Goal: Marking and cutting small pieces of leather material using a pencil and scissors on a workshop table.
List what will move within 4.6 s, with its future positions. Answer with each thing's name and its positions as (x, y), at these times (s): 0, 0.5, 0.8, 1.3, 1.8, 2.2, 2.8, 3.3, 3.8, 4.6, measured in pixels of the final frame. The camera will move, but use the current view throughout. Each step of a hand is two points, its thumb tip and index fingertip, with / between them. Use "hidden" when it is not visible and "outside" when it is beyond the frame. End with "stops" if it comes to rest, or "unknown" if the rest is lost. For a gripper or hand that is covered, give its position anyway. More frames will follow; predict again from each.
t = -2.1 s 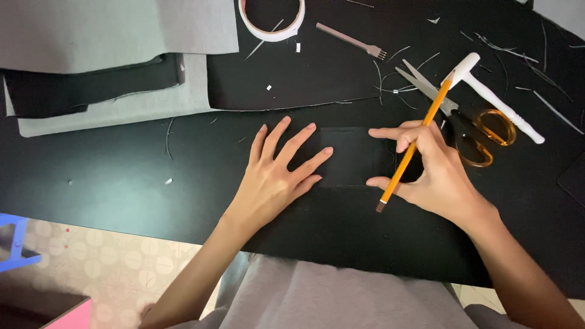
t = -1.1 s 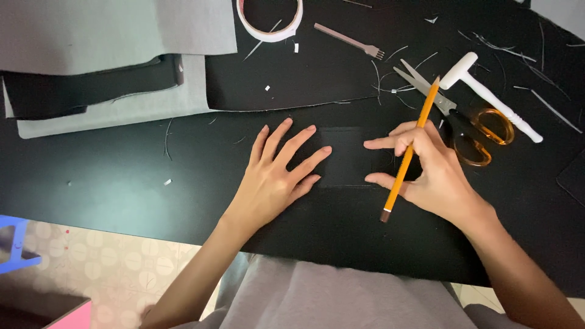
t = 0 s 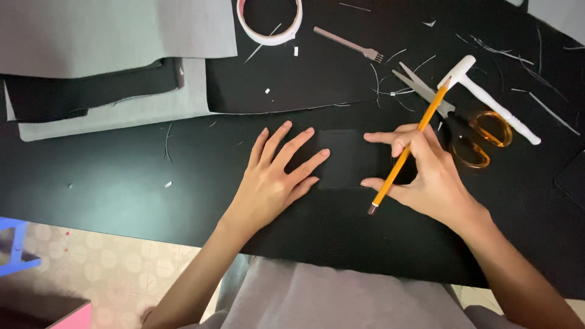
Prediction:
left hand: (315, 175)/(327, 152) (311, 173)/(311, 155) (310, 171)/(318, 154) (346, 202)/(347, 178) (296, 179)/(314, 168) stops

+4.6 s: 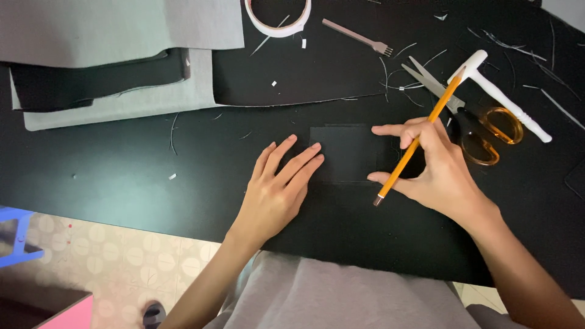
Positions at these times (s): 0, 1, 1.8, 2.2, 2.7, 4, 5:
yellow pencil: (420, 136) (420, 137) (486, 93) (422, 105) (412, 129) (410, 127) (418, 160)
black textured leather piece: (354, 154) (354, 153) (355, 154) (352, 155) (348, 149) (343, 147) (338, 153)
left hand: (302, 172)/(321, 158) (336, 190)/(360, 166) (347, 196)/(362, 170) (347, 195)/(364, 170) (345, 194)/(362, 168) (341, 193)/(361, 169) (314, 173)/(313, 154)
right hand: (373, 178)/(409, 151) (375, 177)/(408, 150) (431, 98)/(417, 89) (341, 115)/(353, 111) (340, 108)/(352, 125) (339, 114)/(351, 131) (358, 120)/(357, 126)

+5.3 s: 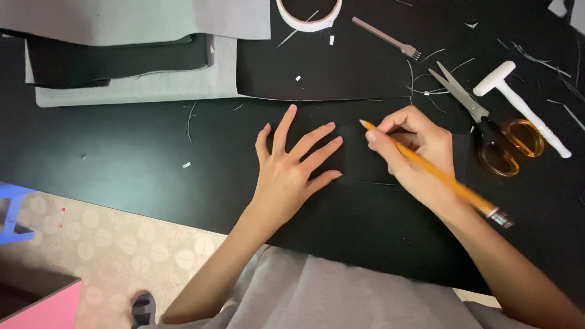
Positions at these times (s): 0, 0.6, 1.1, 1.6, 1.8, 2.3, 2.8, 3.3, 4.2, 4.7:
yellow pencil: (433, 171) (438, 158) (439, 162) (438, 163) (438, 163) (439, 161) (486, 136) stops
orange-handled scissors: (482, 117) (482, 117) (482, 117) (482, 117) (482, 117) (482, 117) (482, 117) (482, 117) (482, 117) (503, 127)
black textured leather piece: (360, 154) (359, 154) (357, 154) (358, 153) (358, 153) (358, 153) (375, 155) (370, 130) outside outside
left hand: (337, 173)/(339, 142) (337, 173)/(338, 142) (336, 174)/(339, 142) (337, 174)/(338, 142) (337, 174)/(338, 142) (337, 174)/(339, 142) (338, 171)/(337, 123) (344, 125)/(339, 92) outside unknown
right hand: (369, 136)/(377, 133) (364, 160)/(379, 175) (362, 163)/(376, 175) (362, 164)/(373, 175) (362, 165)/(372, 175) (362, 163)/(375, 176) (442, 97)/(458, 91) (445, 106)/(431, 78) (545, 129)/outside (508, 161)/(525, 125)

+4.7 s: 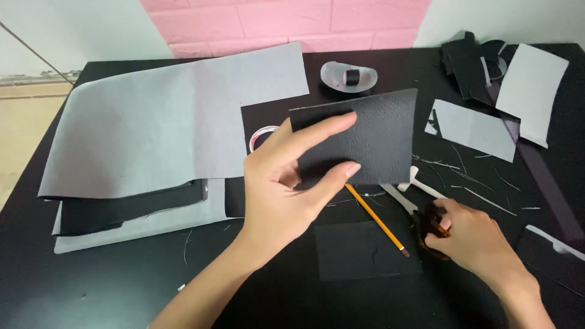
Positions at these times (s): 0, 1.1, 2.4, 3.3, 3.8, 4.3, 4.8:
orange-handled scissors: (415, 212) (393, 241) stops
black textured leather piece: (355, 140) (361, 165) (368, 169) (364, 166) (362, 165) (360, 163) (364, 176)
left hand: (358, 163)/(349, 121) (376, 184)/(358, 135) (384, 188)/(365, 135) (386, 192)/(361, 130) (385, 191)/(362, 130) (389, 193)/(359, 128) (378, 185)/(371, 144)
right hand: (431, 237)/(433, 208) (394, 302)/(368, 242) (392, 304)/(370, 220) (375, 298)/(387, 244) (370, 287)/(392, 251) (378, 291)/(389, 248) (386, 295)/(385, 245)

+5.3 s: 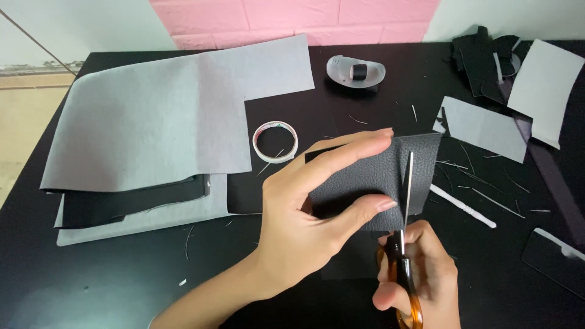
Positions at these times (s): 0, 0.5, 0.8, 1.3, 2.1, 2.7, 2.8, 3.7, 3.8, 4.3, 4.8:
orange-handled scissors: (401, 243) (404, 239) (405, 236) (411, 229) (412, 220) (416, 217) (415, 217) (464, 164) (478, 158) (343, 184) (355, 181)
black textured leather piece: (370, 181) (375, 185) (373, 186) (378, 192) (377, 191) (379, 194) (379, 194) (379, 171) (378, 165) (309, 107) (307, 118)
left hand: (391, 194)/(383, 143) (396, 202)/(390, 147) (397, 203)/(391, 148) (401, 209)/(396, 154) (403, 207)/(400, 154) (404, 210)/(403, 159) (405, 210)/(404, 159) (371, 166)/(390, 128) (366, 165)/(382, 120) (288, 98)/(278, 67) (293, 101)/(255, 106)
right hand: (382, 294)/(392, 251) (386, 292)/(391, 247) (382, 284)/(398, 253) (386, 278)/(402, 249) (383, 264)/(402, 244) (388, 261)/(405, 240) (386, 261)/(410, 238) (400, 202)/(421, 183) (407, 189)/(430, 168) (337, 212)/(359, 188) (348, 206)/(362, 183)

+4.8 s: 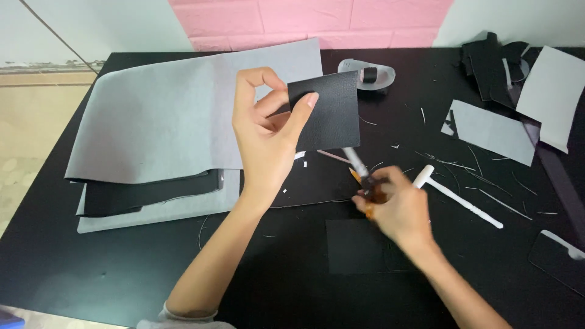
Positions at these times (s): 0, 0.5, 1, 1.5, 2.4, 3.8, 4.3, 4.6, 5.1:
orange-handled scissors: (365, 178) (469, 137) (448, 108) (436, 113) (382, 207) (388, 207) (393, 206) (393, 205) (399, 203)
black textured leather piece: (325, 111) (338, 107) (345, 115) (330, 121) (325, 133) (334, 142) (344, 148) (345, 148) (354, 154)
left hand: (312, 95)/(279, 99) (342, 115)/(331, 84) (356, 139)/(337, 84) (355, 145)/(347, 94) (357, 158)/(347, 107) (367, 169)/(359, 100) (376, 178)/(371, 106) (378, 178)/(370, 103) (387, 184)/(383, 105)
right hand: (357, 202)/(371, 180) (437, 149)/(458, 143) (397, 143)/(409, 125) (386, 153)/(398, 131) (381, 257)/(357, 224) (372, 255)/(369, 231) (386, 260)/(373, 230) (378, 253)/(372, 231) (390, 257)/(375, 230)

